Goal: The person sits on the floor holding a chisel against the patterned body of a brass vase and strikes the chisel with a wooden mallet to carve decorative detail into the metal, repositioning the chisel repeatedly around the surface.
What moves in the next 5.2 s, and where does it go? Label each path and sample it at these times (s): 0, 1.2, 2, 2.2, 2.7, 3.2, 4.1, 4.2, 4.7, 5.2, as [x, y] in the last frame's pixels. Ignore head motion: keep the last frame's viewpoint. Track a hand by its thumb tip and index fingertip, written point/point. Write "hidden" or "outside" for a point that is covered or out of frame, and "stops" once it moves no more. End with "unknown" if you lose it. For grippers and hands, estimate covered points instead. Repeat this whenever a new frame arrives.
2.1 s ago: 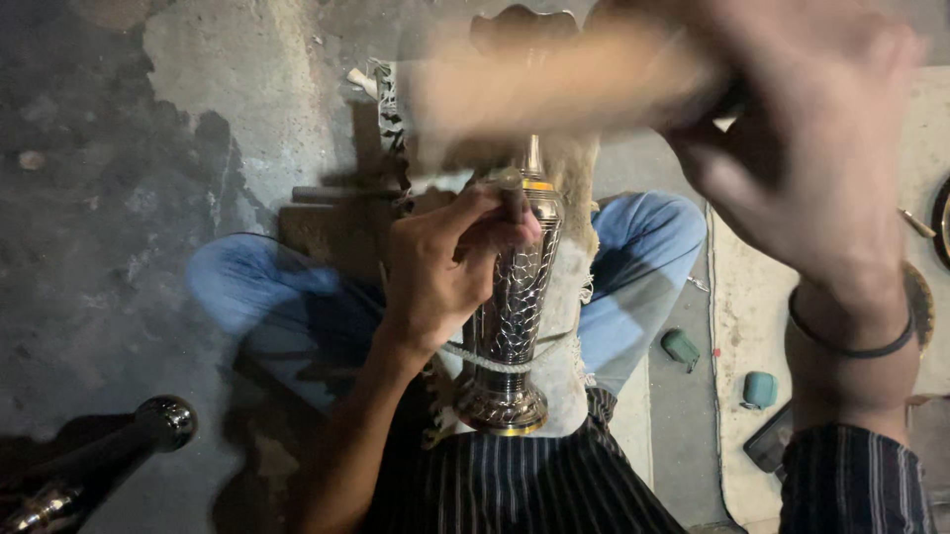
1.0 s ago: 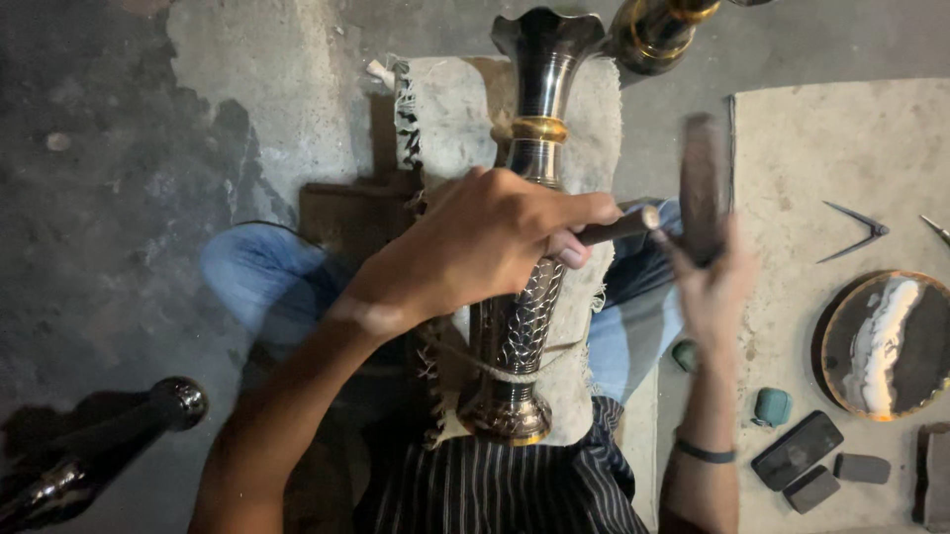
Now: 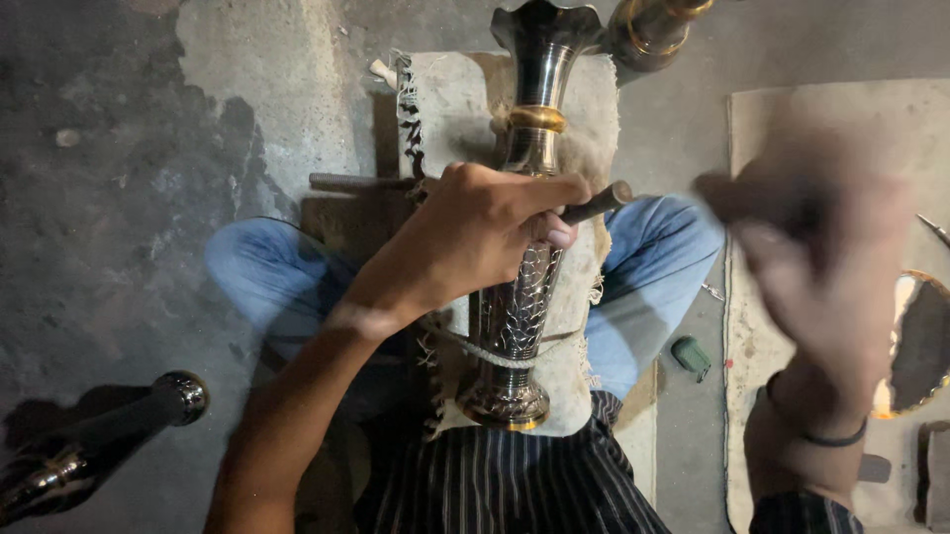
wooden mallet stick: [802, 178] [742, 61] [794, 189] [717, 250] [768, 315] [755, 188] [508, 178] [484, 177] [519, 181] [514, 127]
metal chisel: [591, 208] [492, 244] [562, 248] [559, 258] [602, 296] [481, 234] [488, 253] [482, 255] stops
left hand: [570, 217]/[578, 202] [519, 259]/[502, 259] [546, 262]/[559, 244] [548, 268]/[571, 241] [549, 278]/[602, 287] [508, 261]/[499, 250] [512, 263]/[505, 266] [510, 266]/[505, 261] [510, 272]/[499, 268] [518, 275]/[502, 270]
right hand: [707, 222]/[746, 97] [683, 123]/[681, 75] [718, 232]/[800, 126] [743, 260]/[781, 174] [745, 318]/[790, 259] [688, 244]/[745, 224] [586, 151]/[501, 109] [547, 154]/[461, 109] [587, 129]/[493, 111] [617, 119]/[543, 65]

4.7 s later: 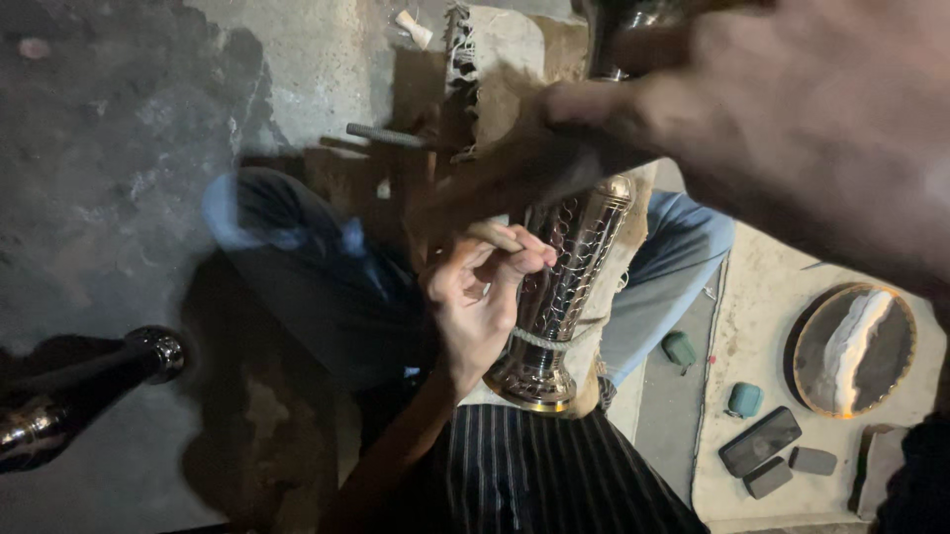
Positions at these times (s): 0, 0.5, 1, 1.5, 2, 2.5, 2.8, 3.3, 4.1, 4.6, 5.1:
wooden mallet stick: [564, 160] [568, 102] [626, 141] [848, 154] [811, 292] [695, 290] [754, 182] [564, 169] [558, 183] [729, 61] [593, 107]
metal chisel: [505, 240] [504, 238] [539, 230] [600, 244] [613, 273] [518, 224] [519, 239] [525, 245] [506, 255] [527, 233] [535, 232]
left hand: [533, 253]/[524, 248] [541, 257]/[527, 251] [556, 249]/[551, 248] [576, 254]/[592, 231] [569, 276]/[624, 258] [534, 249]/[540, 227] [539, 249]/[534, 257] [540, 254]/[537, 254] [529, 264]/[527, 261] [544, 253]/[537, 256] [548, 257]/[545, 253]
right hand: [645, 115]/[548, 83] [675, 108]/[612, 40] [680, 145]/[599, 77] [784, 248]/[744, 150] [740, 285]/[798, 218] [651, 274]/[671, 270] [689, 210]/[713, 199] [664, 158]/[603, 96] [662, 138]/[561, 124] [647, 154]/[630, 69] [673, 173]/[602, 93]

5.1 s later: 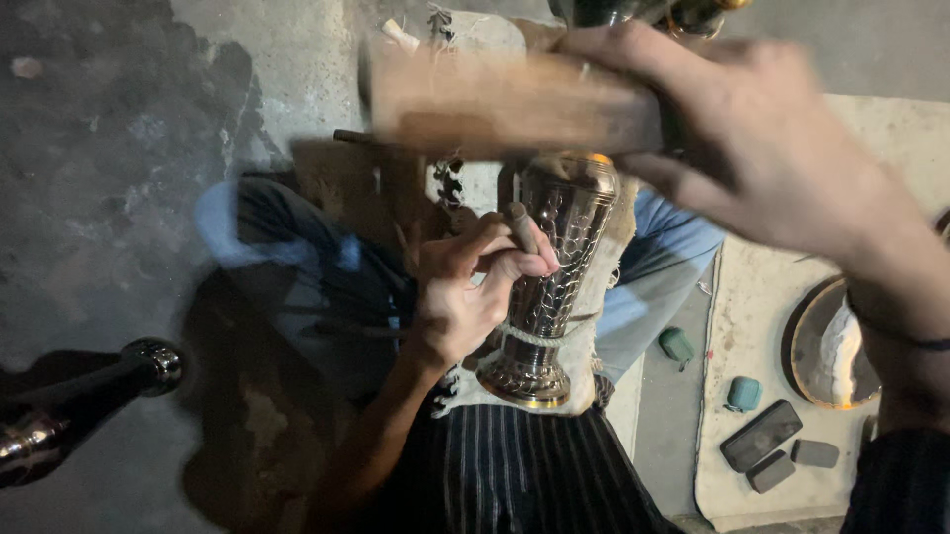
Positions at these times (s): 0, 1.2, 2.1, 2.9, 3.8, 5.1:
wooden mallet stick: [579, 107] [618, 70] [705, 206] [715, 302] [844, 120] [603, 143]
metal chisel: [525, 231] [524, 253] [576, 261] [575, 280] [537, 246] [512, 262]
left hand: [539, 256]/[536, 251] [535, 264]/[535, 265] [555, 272]/[571, 248] [555, 282]/[587, 281] [543, 267]/[545, 266] [532, 276]/[532, 278]
right hand: [660, 168]/[587, 92] [658, 160]/[645, 39] [744, 247]/[736, 160] [695, 312]/[729, 277] [736, 165]/[794, 104] [679, 175]/[599, 121]

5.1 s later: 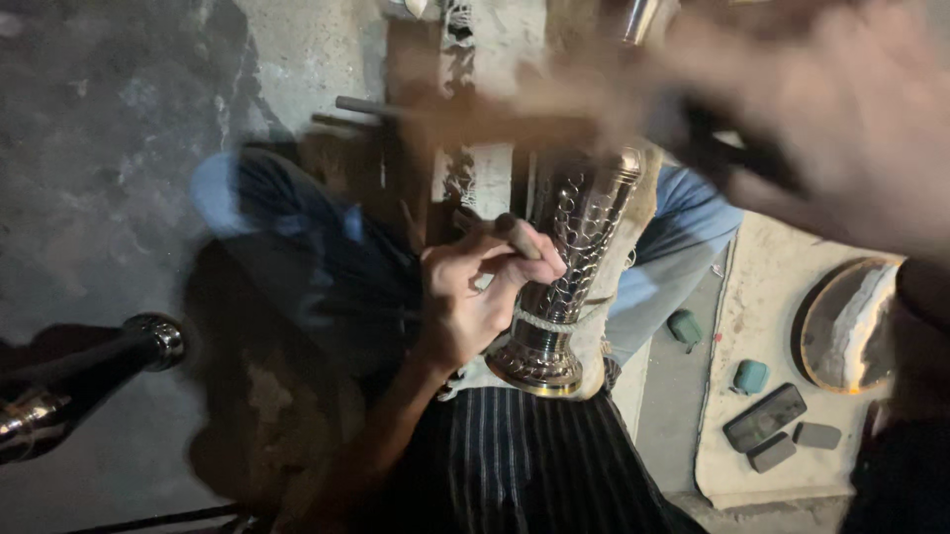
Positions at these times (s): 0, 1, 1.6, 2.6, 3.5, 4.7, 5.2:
wooden mallet stick: [623, 116] [710, 181] [872, 287] [769, 156] [585, 176] [720, 230] [732, 114]
metal chisel: [522, 242] [554, 249] [594, 290] [550, 247] [513, 262] [503, 219] [530, 199]
left hand: [542, 257]/[542, 259] [552, 265]/[561, 262] [563, 282]/[595, 278] [550, 263]/[551, 272] [528, 273]/[526, 277] [536, 248]/[523, 223] [547, 221]/[543, 214]
right hand: [703, 152]/[620, 92] [721, 209]/[714, 118] [743, 279]/[781, 202] [722, 155]/[724, 72] [672, 114]/[591, 101] [672, 216]/[704, 203] [711, 163]/[752, 118]

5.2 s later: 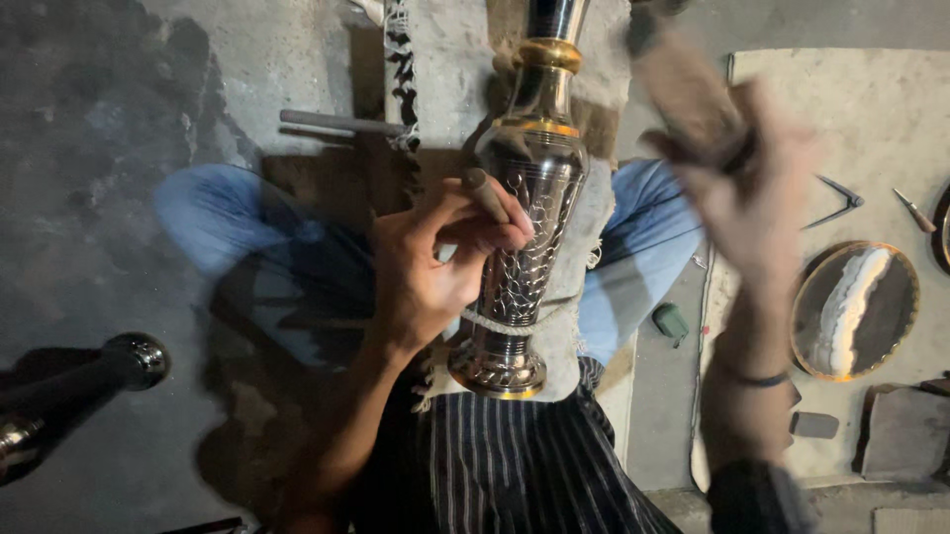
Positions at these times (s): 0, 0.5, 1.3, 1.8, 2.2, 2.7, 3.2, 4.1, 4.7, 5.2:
wooden mallet stick: [695, 104] [583, 144] [600, 156] [588, 85] [605, 158] [756, 187] [723, 193] [523, 168] [535, 168] [486, 186]
metal chisel: [490, 200] [512, 227] [473, 242] [482, 222] [499, 237] [565, 219] [474, 227] [489, 239] stops
left hand: [510, 222]/[503, 215] [520, 231]/[519, 223] [495, 243]/[490, 231] [515, 234]/[498, 229] [514, 239]/[505, 231] [545, 242]/[568, 207] [502, 237]/[496, 234] [510, 235]/[508, 236] [506, 242]/[509, 232] [512, 242]/[511, 234]
right hand: [678, 154]/[715, 106] [665, 127]/[621, 38] [713, 140]/[652, 77] [675, 84]/[624, 0] [693, 137]/[638, 59] [734, 219]/[732, 122] [662, 184]/[695, 170] [623, 138]/[544, 59] [631, 122]/[506, 60] [615, 134]/[512, 91]

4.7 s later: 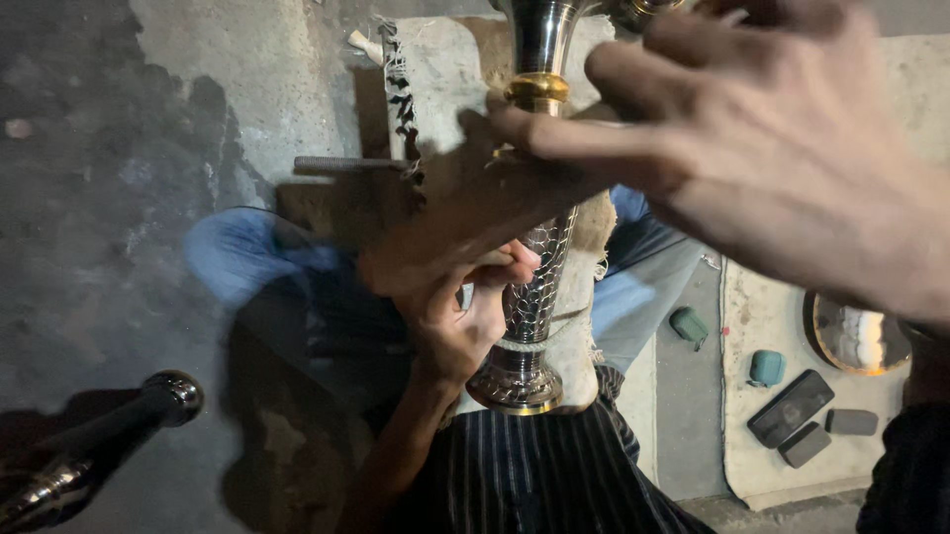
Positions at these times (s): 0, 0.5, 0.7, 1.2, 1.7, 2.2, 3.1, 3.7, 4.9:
wooden mallet stick: [534, 190] [489, 210] [505, 208] [477, 219] [481, 214] [598, 220] [646, 107] [437, 217] [599, 13]
metal chisel: [496, 260] [498, 260] [502, 261] [492, 261] [487, 260] [479, 257] [463, 250] [469, 255] [514, 217]
engraved brass vase: [537, 220] [537, 220] [537, 220] [537, 220] [537, 220] [537, 220] [537, 220] [537, 220] [511, 185]
left hand: [514, 260]/[516, 251] [520, 260]/[518, 253] [509, 258]/[512, 249] [500, 267]/[509, 260] [492, 268]/[507, 257] [490, 272]/[493, 260] [494, 251]/[484, 249] [502, 256]/[492, 246] [533, 243]/[532, 222]
right hand: [624, 139]/[498, 94] [609, 150]/[506, 122] [593, 151]/[492, 130] [611, 164]/[473, 133] [603, 174]/[473, 142] [666, 192]/[548, 158] [654, 128]/[686, 79] [526, 126]/[468, 93] outside

